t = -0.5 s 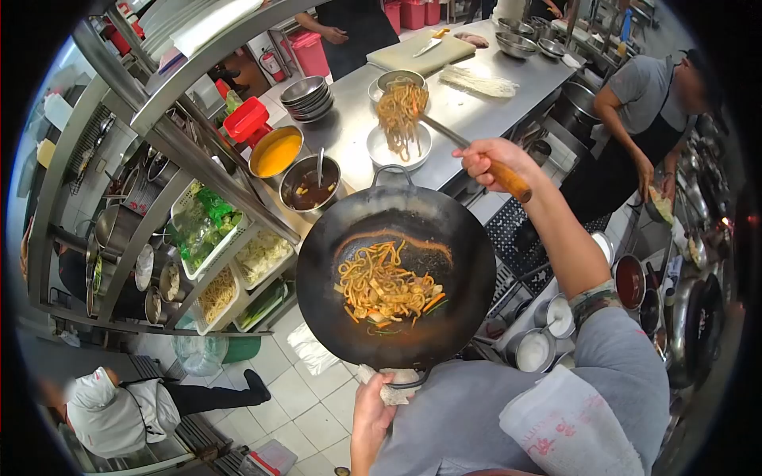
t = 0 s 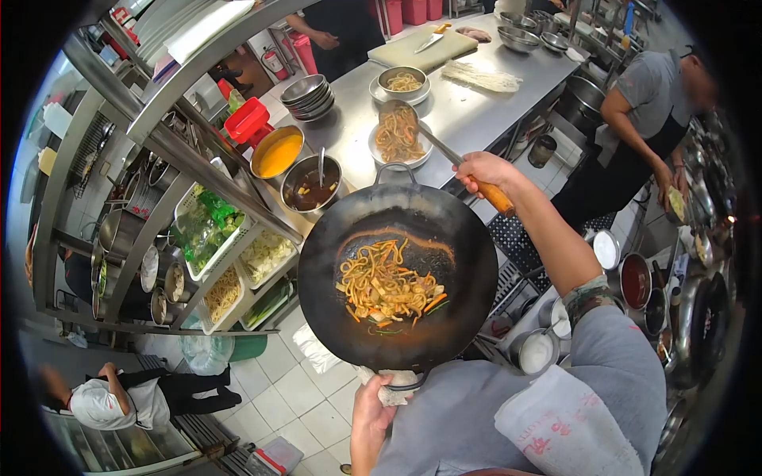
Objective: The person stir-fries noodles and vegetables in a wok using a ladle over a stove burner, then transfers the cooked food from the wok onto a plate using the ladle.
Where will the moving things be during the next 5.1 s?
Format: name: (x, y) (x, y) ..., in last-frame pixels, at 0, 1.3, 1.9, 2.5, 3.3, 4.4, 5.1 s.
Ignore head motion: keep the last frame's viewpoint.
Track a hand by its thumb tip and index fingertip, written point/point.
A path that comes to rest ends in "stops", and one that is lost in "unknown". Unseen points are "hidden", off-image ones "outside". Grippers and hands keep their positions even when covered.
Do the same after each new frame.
black wok: (398, 276) (403, 272) (401, 280) (391, 293) (390, 291) (397, 286) (401, 282)
metal ladle with wooden handle: (444, 150) (466, 155) (486, 232) (474, 287) (458, 356) (478, 319) (459, 161)
small white cloth: (391, 386) (397, 384) (395, 379) (386, 380) (407, 373) (393, 374) (399, 385)
stir-fried noodles and vegetables: (387, 286) (391, 284) (390, 285) (385, 301) (381, 320) (414, 253) (403, 135)
left hand: (387, 376)/(395, 366) (389, 375)/(398, 363) (386, 368)/(395, 359) (382, 369)/(390, 363) (411, 366)/(404, 350) (389, 360)/(397, 353) (393, 373)/(401, 364)
right hand: (456, 175)/(458, 175) (502, 195)/(489, 173) (516, 294)/(511, 258) (504, 338)/(498, 300) (476, 393)/(474, 368) (505, 340)/(505, 333) (470, 183)/(465, 170)

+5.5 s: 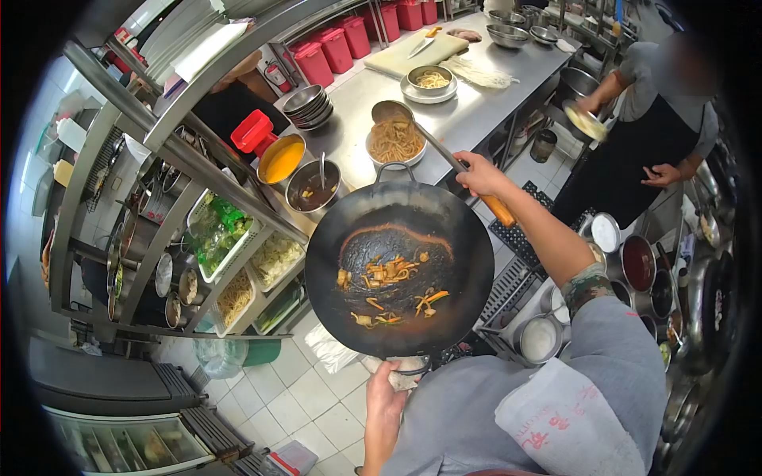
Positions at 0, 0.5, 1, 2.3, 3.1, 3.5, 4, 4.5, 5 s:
black wok: (399, 269) (398, 270) (396, 273) (385, 287) (384, 288) (389, 285) (382, 284) (391, 274) (397, 264)
metal ladle with wooden handle: (442, 150) (442, 148) (478, 181) (462, 331) (467, 346) (423, 387) (422, 351) (439, 158) (437, 143)
small white cloth: (402, 372) (400, 373) (396, 371) (388, 362) (383, 363) (385, 358) (371, 361) (384, 366) (395, 364)
left hand: (394, 361)/(403, 354) (392, 361)/(401, 354) (387, 359)/(397, 352) (389, 354)/(379, 338) (383, 355)/(372, 339) (389, 353)/(374, 339) (366, 350)/(373, 343) (377, 355)/(384, 347) (386, 356)/(392, 348)
right hand: (459, 179)/(452, 160) (465, 179)/(458, 152) (512, 207)/(502, 193) (468, 360)/(470, 339) (484, 379)/(483, 357) (442, 408)/(437, 394) (463, 379)/(449, 367) (454, 190)/(450, 170) (466, 183)/(458, 158)

